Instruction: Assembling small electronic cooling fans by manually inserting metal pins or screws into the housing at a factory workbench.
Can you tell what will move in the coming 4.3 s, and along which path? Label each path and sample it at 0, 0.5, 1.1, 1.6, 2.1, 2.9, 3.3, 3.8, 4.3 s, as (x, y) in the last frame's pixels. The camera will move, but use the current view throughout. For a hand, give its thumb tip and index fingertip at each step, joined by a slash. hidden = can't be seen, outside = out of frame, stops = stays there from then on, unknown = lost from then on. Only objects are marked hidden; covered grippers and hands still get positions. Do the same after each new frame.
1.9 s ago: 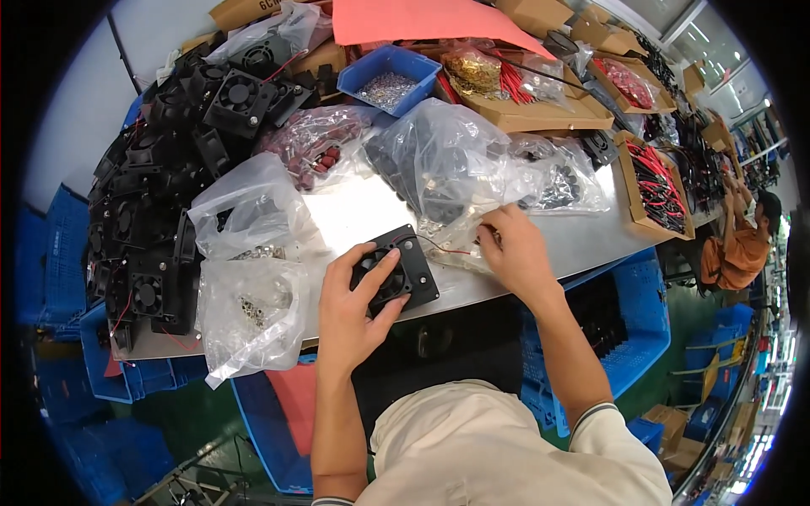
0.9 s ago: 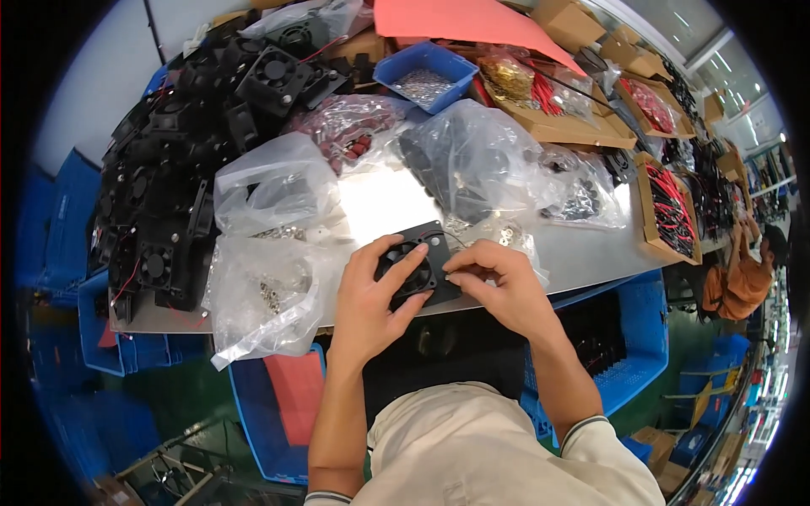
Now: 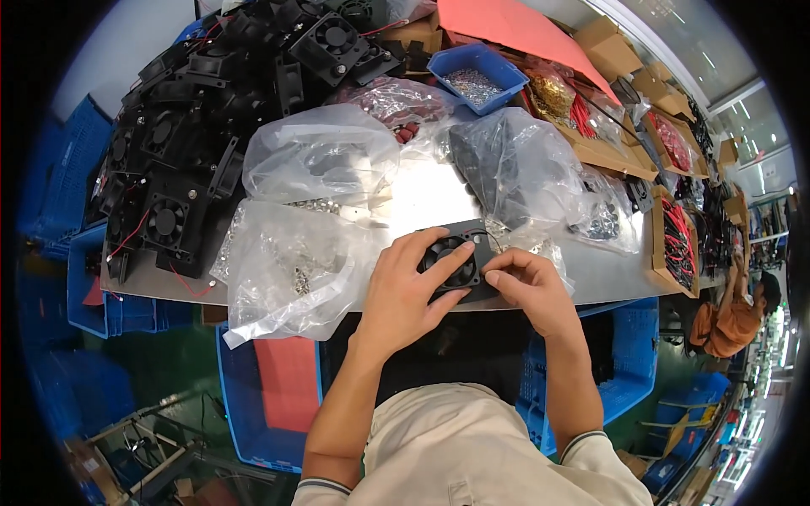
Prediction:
black cooling fan on mounting plate: (456, 262) (457, 242) (453, 261) (449, 263) (453, 261) (449, 260) (450, 260) (447, 257) (435, 248)
small metal nut: hidden hidden hidden hidden (468, 238) (481, 275) (480, 274) (477, 269) (470, 278)
left hand: (456, 293)/(467, 246) (454, 289)/(459, 246) (450, 289)/(460, 247) (444, 288)/(454, 244) (450, 287)/(457, 249) (450, 292)/(460, 244) (449, 292)/(459, 244) (447, 289)/(456, 240) (420, 298)/(457, 229)
right hand: (491, 274)/(484, 270) (406, 299)/(364, 283) (303, 282)/(296, 277) (296, 283)/(292, 275) (482, 253)/(474, 235) (484, 283)/(483, 267) (484, 299)/(482, 266) (490, 295)/(487, 269) (519, 282)/(516, 282)

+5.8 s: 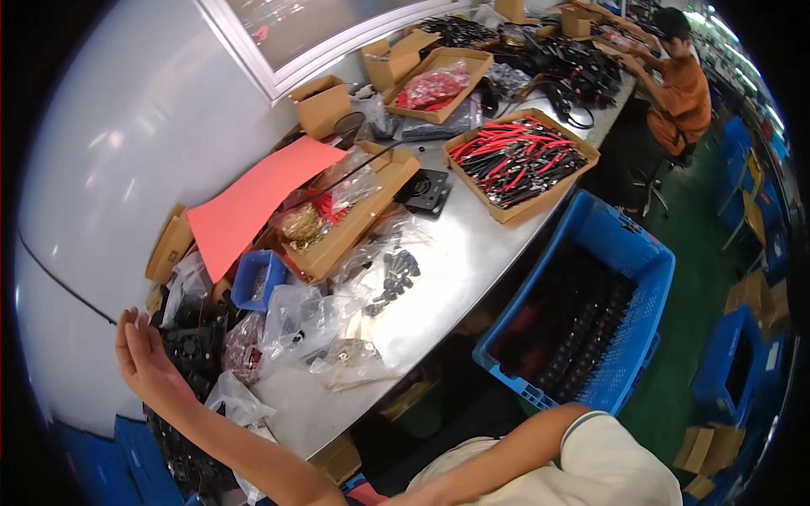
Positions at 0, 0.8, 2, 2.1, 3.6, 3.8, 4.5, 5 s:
black cooling fan on mounting plate: (424, 191) (440, 171) (313, 421) (315, 420) stops
black terminal post with metal stud: hidden hidden (377, 257) (377, 257) (327, 406) (334, 416) stops
left hand: (125, 329)/(122, 310) (351, 423)/(350, 412) (322, 437)/(293, 426) (323, 437)/(295, 426) (338, 424)/(318, 404) (338, 426)/(325, 413) stops
right hand: outside (459, 164)/(459, 158) (376, 254)/(375, 249) (374, 253)/(374, 248) (329, 402)/(322, 394) (342, 415)/(332, 409) (344, 421)/(336, 413) (345, 423)/(333, 412)

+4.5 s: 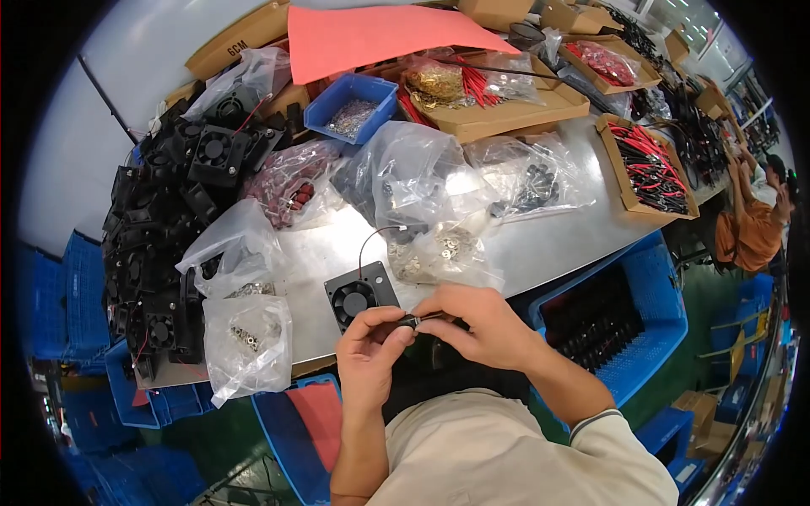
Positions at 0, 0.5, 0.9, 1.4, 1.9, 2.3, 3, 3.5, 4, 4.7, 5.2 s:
black terminal post with metal stud: (410, 323) (405, 323) (408, 329) (425, 324) (423, 336) (435, 357) (517, 443) (477, 377) (407, 333) (413, 327) (419, 326)
left hand: (405, 331)/(396, 311) (399, 329)/(391, 311) (395, 324)/(398, 313) (416, 323)/(418, 310) (412, 342)/(412, 326) (425, 363)/(424, 347) (510, 439)/(518, 433) (462, 384)/(466, 367) (400, 343)/(395, 325) (404, 339)/(395, 323) (409, 339)/(400, 321)
right hand: (426, 327)/(419, 312) (423, 330)/(414, 310) (428, 332)/(417, 321) (442, 329)/(434, 316) (449, 179)/(429, 171) (423, 201)/(400, 182) (403, 201)/(387, 185) (430, 178)/(421, 162) (451, 315)/(441, 304) (438, 316)/(426, 307) (449, 310)/(437, 302)

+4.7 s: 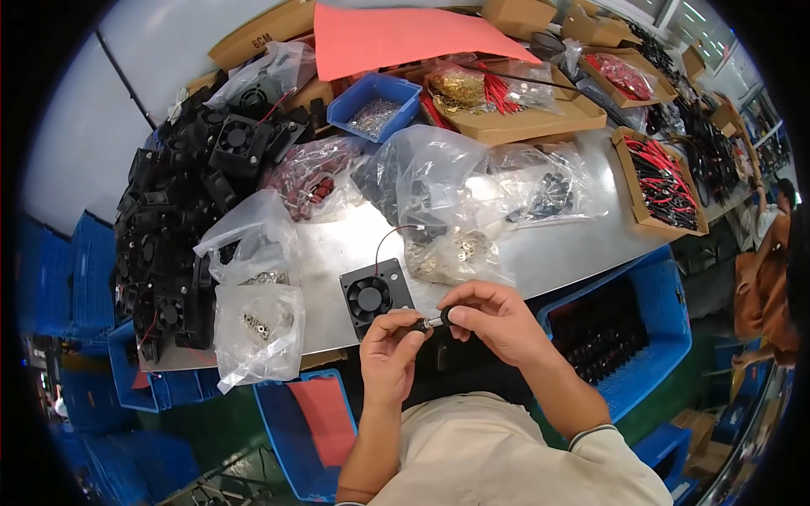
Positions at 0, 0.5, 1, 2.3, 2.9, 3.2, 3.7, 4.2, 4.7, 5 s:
black cooling fan on mounting plate: (376, 299) (376, 299) (376, 299) (376, 299) (376, 299) (381, 299) (384, 295) (387, 291) (381, 318) (369, 315)
black terminal post with metal stud: (427, 324) (433, 323) (429, 330) (431, 329) (445, 325) (443, 311) (426, 303) (413, 297) hidden hidden
small black plastic cap: (448, 315) (460, 313) (485, 306) (445, 328) (452, 320) (447, 311) (431, 304) hidden hidden hidden
left hand: (417, 335)/(410, 319) (422, 336)/(414, 318) (423, 338)/(417, 320) (421, 338)/(419, 319) (424, 339)/(411, 313) (381, 322)/(374, 274) (391, 321)/(379, 274) (401, 314)/(394, 272) (398, 319)/(388, 290) (394, 317)/(385, 290)
right hand: (453, 314)/(442, 305) (464, 309)/(453, 301) (493, 297)/(473, 299) (452, 331)/(441, 313) (452, 336)/(446, 310) (450, 320)/(445, 300) (425, 314)/(421, 291) (450, 299)/(440, 285) (246, 242)/(243, 238) (249, 240)/(247, 238)

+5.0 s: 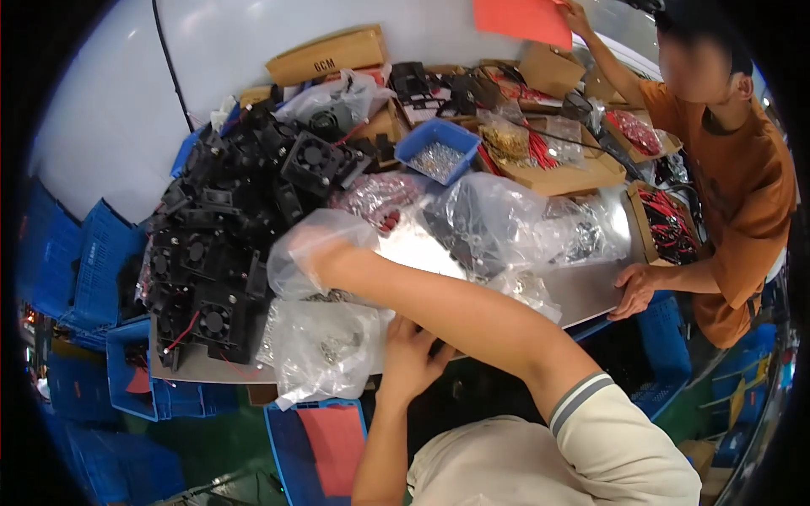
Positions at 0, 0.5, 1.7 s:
black cooling fan on mounting plate: (433, 339) hidden (454, 316)
left hand: (456, 342)/(453, 316) (458, 348)/(456, 322) (458, 345)/(465, 303)
right hand: (308, 254)/(306, 252) (429, 320)/(408, 305) (486, 326)/(484, 320)

